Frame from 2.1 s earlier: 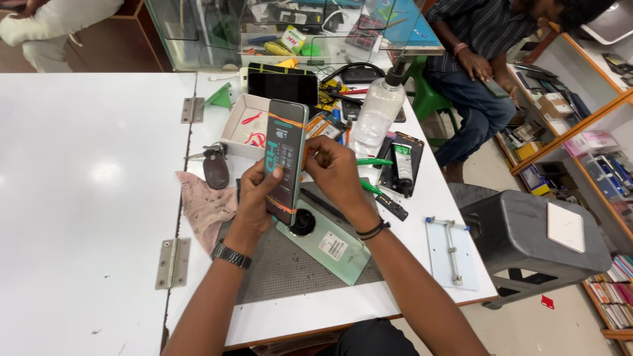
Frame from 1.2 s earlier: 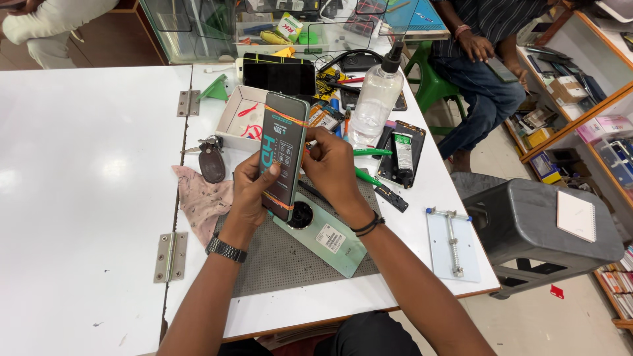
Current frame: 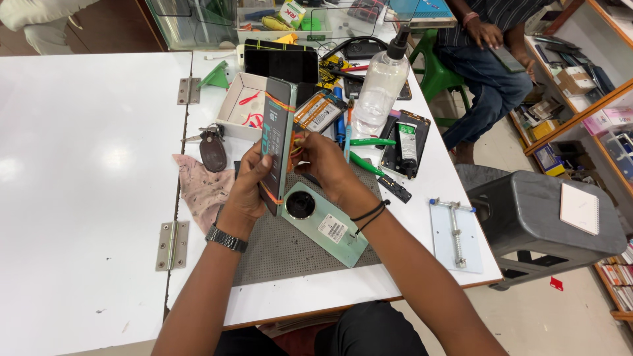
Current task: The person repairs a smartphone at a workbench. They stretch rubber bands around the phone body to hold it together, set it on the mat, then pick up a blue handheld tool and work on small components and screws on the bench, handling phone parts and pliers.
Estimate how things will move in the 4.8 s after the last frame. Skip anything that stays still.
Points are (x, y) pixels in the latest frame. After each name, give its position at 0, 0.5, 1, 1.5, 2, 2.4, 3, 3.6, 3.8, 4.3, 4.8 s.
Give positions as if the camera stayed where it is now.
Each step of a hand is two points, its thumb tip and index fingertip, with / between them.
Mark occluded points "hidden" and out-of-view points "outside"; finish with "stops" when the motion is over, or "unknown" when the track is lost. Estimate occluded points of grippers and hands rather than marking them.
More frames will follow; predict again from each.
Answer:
green-edged phone with HD+ screen film: (277, 146) (271, 143) (299, 155) (309, 163) (310, 161) (311, 162) (301, 146) (305, 145) (306, 149) (289, 143) (273, 125)
orange rubber band: (297, 148) (321, 130) (331, 146) (358, 114) (322, 144) (314, 148) (331, 117) (319, 123) (304, 159) (304, 138) (272, 127)
left hand: (267, 158)/(285, 142) (263, 158)/(279, 137) (286, 174)/(300, 149) (300, 180)/(295, 162) (288, 169)/(303, 138) (299, 178)/(310, 157) (280, 170)/(285, 161) (292, 169)/(284, 163) (292, 172)/(282, 164) (284, 167)/(264, 154) (273, 145)/(243, 126)
right hand: (304, 139)/(294, 146) (361, 114)/(361, 110) (323, 129)/(319, 102) (349, 111)/(331, 96) (311, 158)/(309, 141) (313, 174)/(314, 161) (310, 159)/(328, 117) (309, 153)/(326, 118) (312, 156)/(332, 140) (321, 162)/(330, 119) (295, 136)/(314, 97)

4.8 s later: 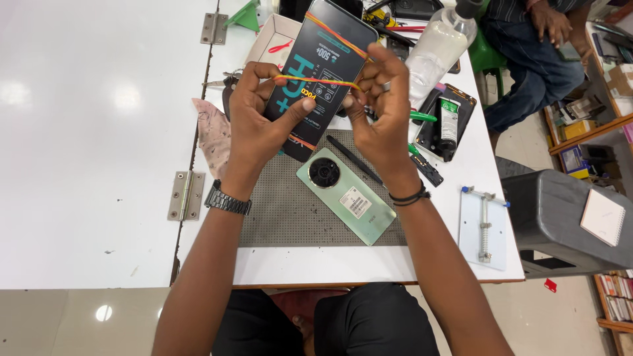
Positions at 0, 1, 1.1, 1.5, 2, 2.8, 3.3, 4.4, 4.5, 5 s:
green-edged phone with HD+ screen film: (318, 79) (303, 89) (303, 89) (340, 118) (301, 72) (357, 119) (353, 138) (324, 90) (326, 90) (341, 91)
orange rubber band: (316, 81) (306, 104) (308, 103) (341, 113) (357, 110) (401, 120) (396, 132) (329, 82) (330, 83) (343, 85)
left hand: (315, 102)/(284, 75) (315, 120)/(289, 64) (313, 123)/(292, 69) (339, 155)/(335, 98) (329, 107)/(263, 42) (349, 155)/(350, 80) (342, 175)/(351, 99) (345, 129)/(295, 58) (347, 131)/(301, 57) (355, 135)/(316, 58)
right hand: (340, 95)/(373, 50) (326, 129)/(342, 95) (340, 123)/(359, 98) (344, 125)/(335, 122) (329, 125)/(442, 79) (374, 117)/(489, 33) (374, 133)/(437, 48) (346, 101)/(365, 90) (347, 104)/(368, 90) (365, 106)/(389, 88)

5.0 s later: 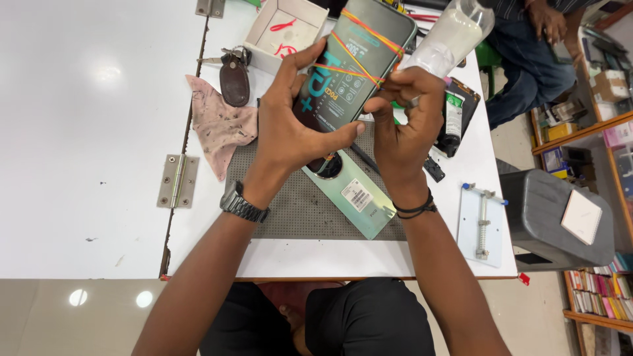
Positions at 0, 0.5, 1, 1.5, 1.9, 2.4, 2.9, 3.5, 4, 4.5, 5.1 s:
green-edged phone with HD+ screen film: (346, 79) (338, 71) (330, 75) (352, 75) (347, 93) (330, 106) (333, 101) (331, 98) (325, 99) (324, 99) (322, 103)
orange rubber band: (348, 72) (338, 69) (329, 80) (352, 72) (347, 87) (331, 96) (334, 92) (332, 93) (325, 93) (326, 92) (325, 97)
left hand: (358, 127)/(321, 41) (350, 115)/(308, 35) (351, 113)/(298, 38) (365, 133)/(314, 54) (349, 126)/(316, 55) (339, 115)/(307, 92) (332, 105)/(305, 85) (320, 102)/(296, 97) (314, 105)/(289, 94) (309, 96)/(288, 72) (294, 92)/(285, 75)
right hand: (371, 97)/(397, 79) (359, 95)/(374, 83) (346, 102)/(364, 96) (377, 83)/(383, 76) (374, 83)/(369, 69) (359, 94)/(354, 79) (360, 93)/(362, 77) (361, 94)/(364, 80) (357, 96)/(361, 80) (348, 111)/(362, 84) (328, 121)/(356, 106)

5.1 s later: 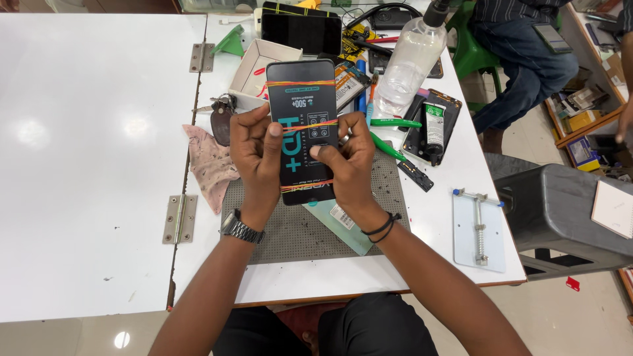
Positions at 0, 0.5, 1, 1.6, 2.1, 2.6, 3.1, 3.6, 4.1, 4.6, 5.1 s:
green-edged phone with HD+ screen film: (305, 132) (306, 136) (308, 134) (313, 128) (305, 135) (311, 128) (313, 117) (294, 137) (306, 123) (307, 121) (299, 131)
orange rubber band: (307, 126) (308, 129) (310, 132) (313, 123) (305, 130) (310, 121) (312, 109) (295, 132) (306, 117) (307, 116) (300, 126)
left hand: (276, 126)/(268, 111) (277, 126)/(271, 111) (276, 129)/(270, 113) (280, 128)/(273, 102) (278, 140)/(263, 94) (270, 126)/(270, 108) (291, 129)/(284, 115) (285, 161)/(278, 94) (287, 143)/(272, 91) (296, 143)/(272, 114) (303, 149)/(271, 135)
right hand: (314, 146)/(338, 130) (317, 142)/(338, 135) (322, 147)/(343, 132) (327, 140)/(347, 100) (323, 140)/(327, 99) (326, 135)/(338, 94) (333, 118)/(329, 84) (332, 128)/(309, 98) (356, 116)/(329, 89) (359, 115)/(333, 90) (343, 125)/(324, 99)

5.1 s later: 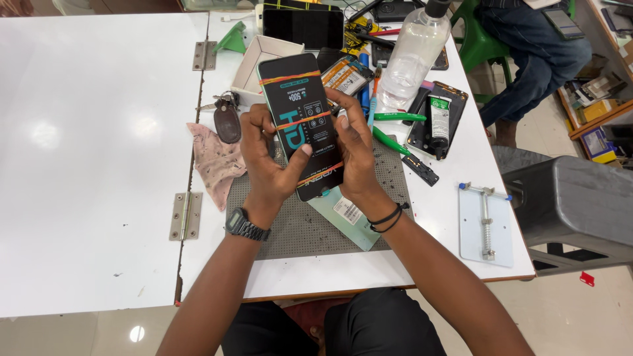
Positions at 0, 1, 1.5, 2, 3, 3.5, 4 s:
green-edged phone with HD+ screen film: (302, 126) (312, 115) (234, 94) (202, 91) (264, 110) (295, 135) (301, 209)
orange rubber band: (303, 121) (313, 110) (227, 92) (188, 92) (252, 103) (289, 131) (309, 209)
purple phone with black screen: (302, 6) (302, 6) (302, 6) (302, 6) (305, 5) outside (410, 56)
yellow-green rubber band: hidden hidden hidden hidden (303, 8) outside (413, 56)
left hand: (306, 144)/(274, 130) (289, 111)/(298, 102) (246, 93)/(242, 90) (220, 84)/(221, 82) (286, 102)/(290, 89) (314, 137)/(321, 118) (307, 215)/(317, 204)
right hand: (345, 119)/(327, 93) (343, 117)/(340, 90) (329, 143)/(335, 97) (306, 31)/(303, 25) outside outside (404, 67)/(386, 68)

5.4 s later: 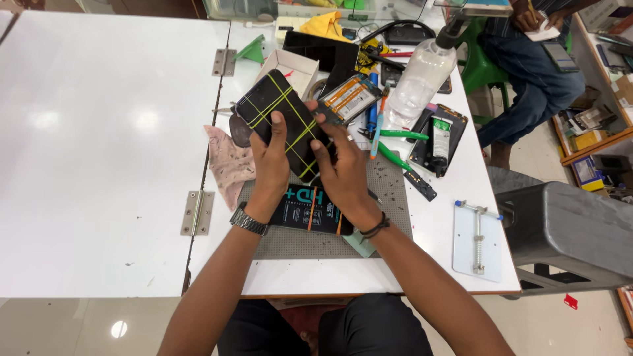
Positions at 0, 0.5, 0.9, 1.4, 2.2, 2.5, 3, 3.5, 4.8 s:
purple phone with black screen: (285, 125) (285, 131) (291, 136) (295, 137) (294, 129) (326, 141) (282, 128) (242, 126) (259, 124)
yellow-green rubber band: (294, 112) (295, 117) (313, 114) (290, 153) (295, 153) (326, 149) (306, 183) (295, 194) (343, 85)
left hand: (278, 115)/(296, 102) (293, 136)/(302, 112) (306, 131)/(316, 122) (280, 120)/(309, 115) (282, 163)/(301, 116) (322, 174)/(322, 115) (239, 127)/(299, 110) (182, 133)/(230, 92) (213, 108)/(267, 88)
right hand: (316, 142)/(321, 128) (315, 147)/(320, 143) (342, 134)/(347, 136) (344, 127)/(345, 124) (302, 170)/(305, 171) (336, 156)/(334, 159) (294, 177)/(301, 174) (303, 191)/(307, 189) (339, 78)/(347, 79)

